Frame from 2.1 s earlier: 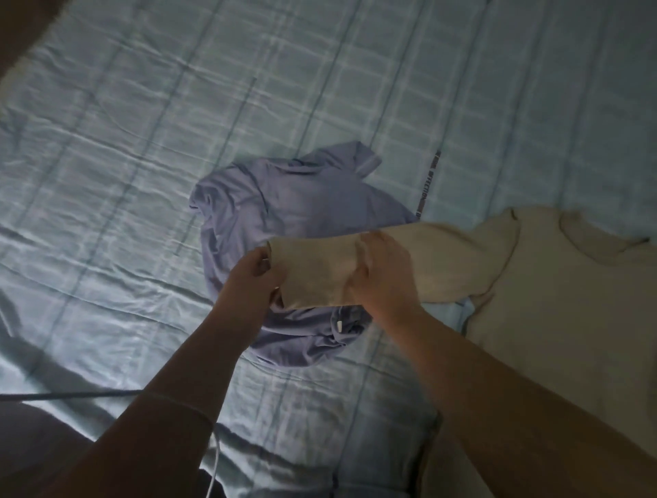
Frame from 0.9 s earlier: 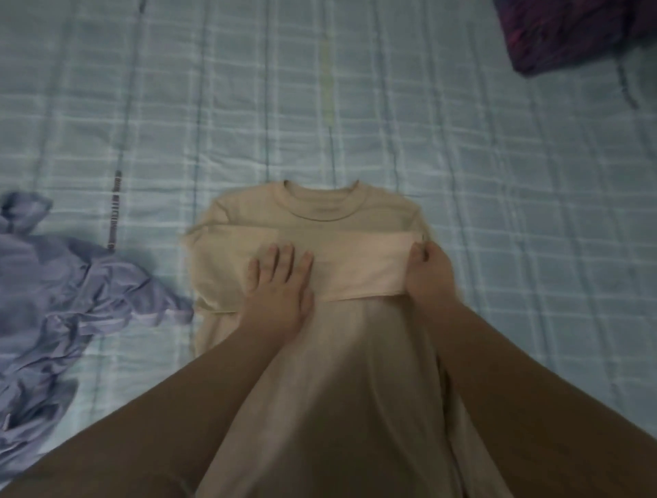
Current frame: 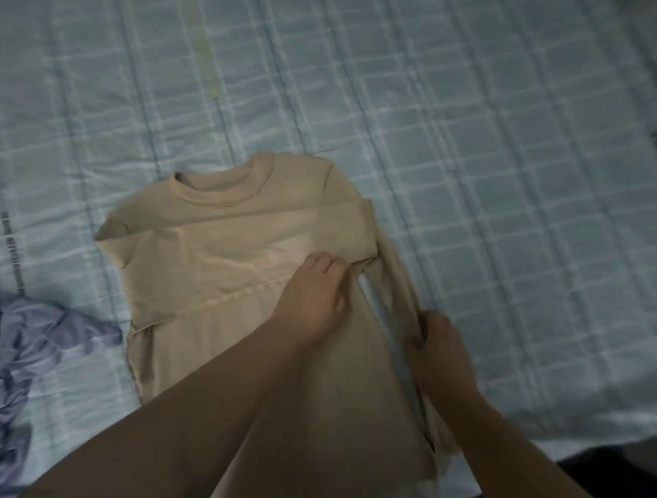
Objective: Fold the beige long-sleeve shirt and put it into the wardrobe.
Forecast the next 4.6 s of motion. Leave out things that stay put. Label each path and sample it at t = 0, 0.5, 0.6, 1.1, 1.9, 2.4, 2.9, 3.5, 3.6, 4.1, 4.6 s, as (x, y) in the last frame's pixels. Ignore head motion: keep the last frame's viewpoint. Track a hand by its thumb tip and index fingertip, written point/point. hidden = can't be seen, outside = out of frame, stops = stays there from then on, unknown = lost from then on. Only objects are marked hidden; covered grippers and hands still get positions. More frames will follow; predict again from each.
beige long-sleeve shirt: (267, 313) (301, 319) (301, 320) (334, 329) (328, 280) (332, 284) (291, 303) (235, 326) (237, 329) (246, 335) (262, 338)
left hand: (334, 294)/(345, 269) (418, 291)/(427, 284) (416, 294)/(427, 289) (435, 261)/(430, 257) (436, 210)/(423, 202) (474, 216)/(500, 244) (293, 220)/(303, 225) (112, 274)/(107, 289) (124, 279)/(111, 296) (143, 376)/(124, 361) outside
right hand: (407, 340)/(416, 328) (452, 377)/(452, 381) (476, 366)/(478, 372) (550, 330)/(558, 340) (594, 277)/(604, 287) (527, 226)/(507, 238) (337, 248)/(344, 214) (201, 271)/(206, 236) (205, 274)/(210, 240) (284, 334)/(285, 291) (406, 449)/(420, 421)

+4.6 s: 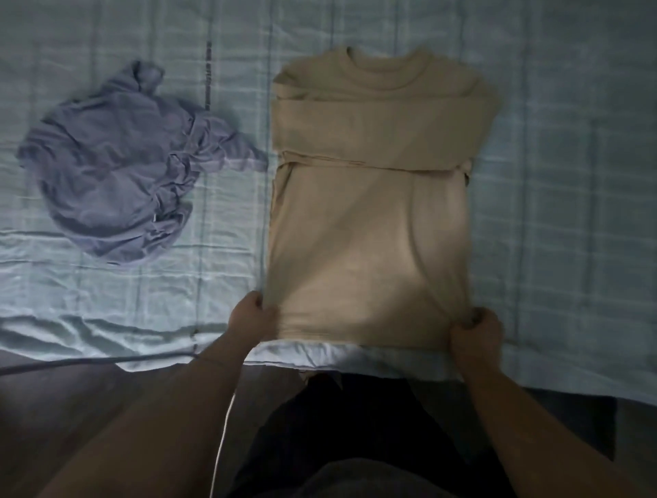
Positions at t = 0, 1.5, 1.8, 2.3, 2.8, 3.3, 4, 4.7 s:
beige long-sleeve shirt: (372, 205) (387, 194) (385, 165) (376, 161) (379, 145) (376, 151) (377, 159) (378, 163)
left hand: (273, 308)/(266, 308) (238, 162)/(245, 163) (259, 91)/(262, 90) (287, 88)/(285, 78) (304, 176)/(299, 155) (283, 200)/(279, 211) (264, 214)/(256, 210) (327, 190)/(328, 160)
right hand: (456, 327)/(472, 316) (536, 167)/(539, 166) (519, 103)/(523, 104) (488, 93)/(485, 86) (508, 164)/(501, 154) (484, 211)/(478, 217) (492, 234)/(503, 224) (438, 190)/(448, 160)

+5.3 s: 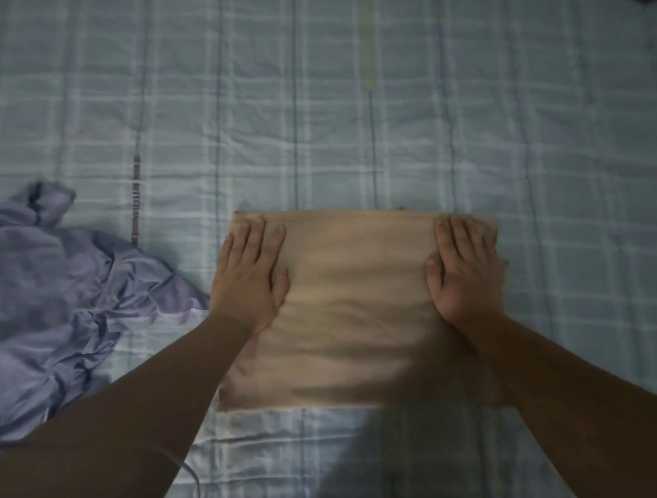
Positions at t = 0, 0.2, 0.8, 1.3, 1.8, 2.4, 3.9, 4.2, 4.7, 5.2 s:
beige long-sleeve shirt: (362, 308) (364, 307) (361, 297) (366, 299) (347, 304) (292, 306) (295, 306) (293, 306) (296, 297) (296, 307)
left hand: (281, 267)/(276, 230) (283, 266)/(276, 229) (537, 264)/(497, 237) (496, 258)/(487, 225) (359, 225)/(370, 197) (227, 254)/(219, 235) (273, 261)/(267, 224) (266, 264)/(261, 227) (271, 407)/(271, 331) (242, 401)/(268, 345)
right hand: (434, 257)/(444, 224) (441, 256)/(450, 224) (492, 369)/(504, 369) (486, 378)/(490, 342) (344, 390)/(351, 323) (218, 385)/(228, 330) (315, 266)/(333, 222) (316, 265)/(327, 223) (321, 411)/(324, 336) (349, 388)/(337, 345)

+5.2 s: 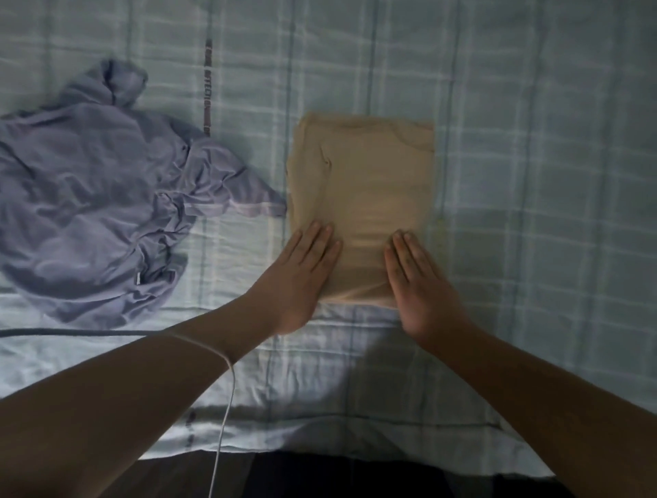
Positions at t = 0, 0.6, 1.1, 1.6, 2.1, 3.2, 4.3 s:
beige long-sleeve shirt: (361, 208) (364, 226) (365, 214) (366, 212) (362, 212) hidden hidden
left hand: (307, 285)/(332, 241) (305, 190)/(318, 206) (315, 192)/(302, 206) (313, 196)/(278, 205) (319, 194)/(297, 215) unknown
right hand: (404, 284)/(394, 248) (432, 209)/(432, 226) (429, 185)/(430, 197) (431, 181)/(437, 198) (414, 202)/(422, 226) unknown

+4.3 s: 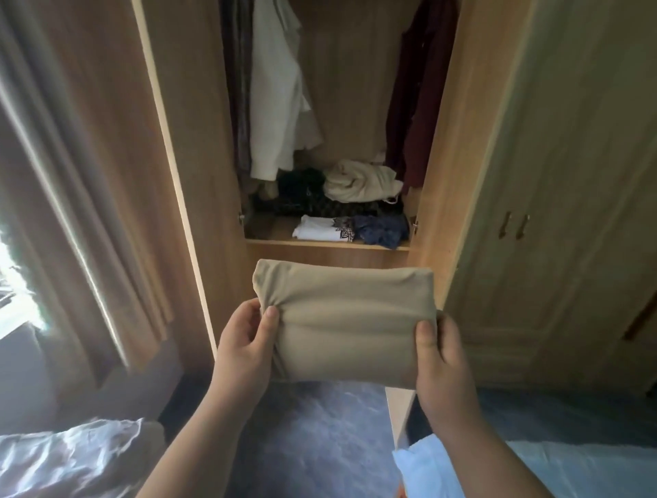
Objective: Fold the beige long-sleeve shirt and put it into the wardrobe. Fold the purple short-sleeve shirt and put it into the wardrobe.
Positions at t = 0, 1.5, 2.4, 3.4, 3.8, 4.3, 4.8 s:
beige long-sleeve shirt: (347, 323) (325, 214) (327, 220) hidden hidden hidden hidden
left hand: (273, 309)/(280, 310) (309, 208)/(307, 214) (323, 216)/(321, 216) (456, 350)/(478, 344) outside outside outside
right hand: (424, 319)/(413, 319) (345, 210)/(346, 217) (333, 218)/(337, 214) (469, 371)/(504, 372) outside outside outside

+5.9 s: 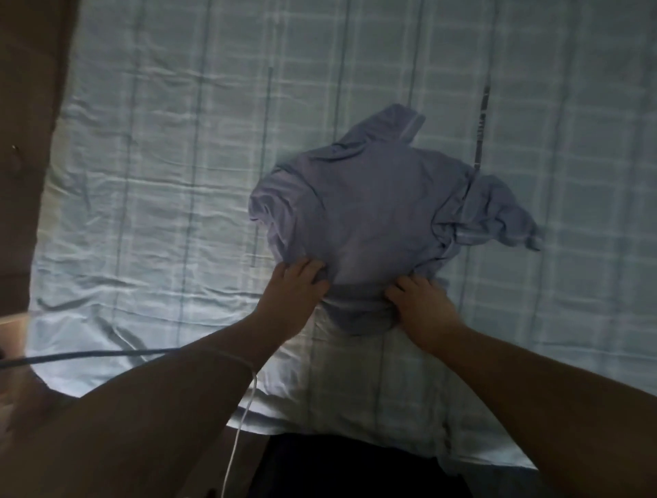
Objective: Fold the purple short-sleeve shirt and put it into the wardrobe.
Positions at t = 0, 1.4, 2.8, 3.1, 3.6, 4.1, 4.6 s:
purple shirt: (364, 221) (376, 198) hidden hidden hidden hidden hidden
left hand: (307, 300)/(320, 285) (320, 257)/(336, 228) unknown
right hand: (406, 311)/(393, 299) (405, 253)/(409, 227) unknown

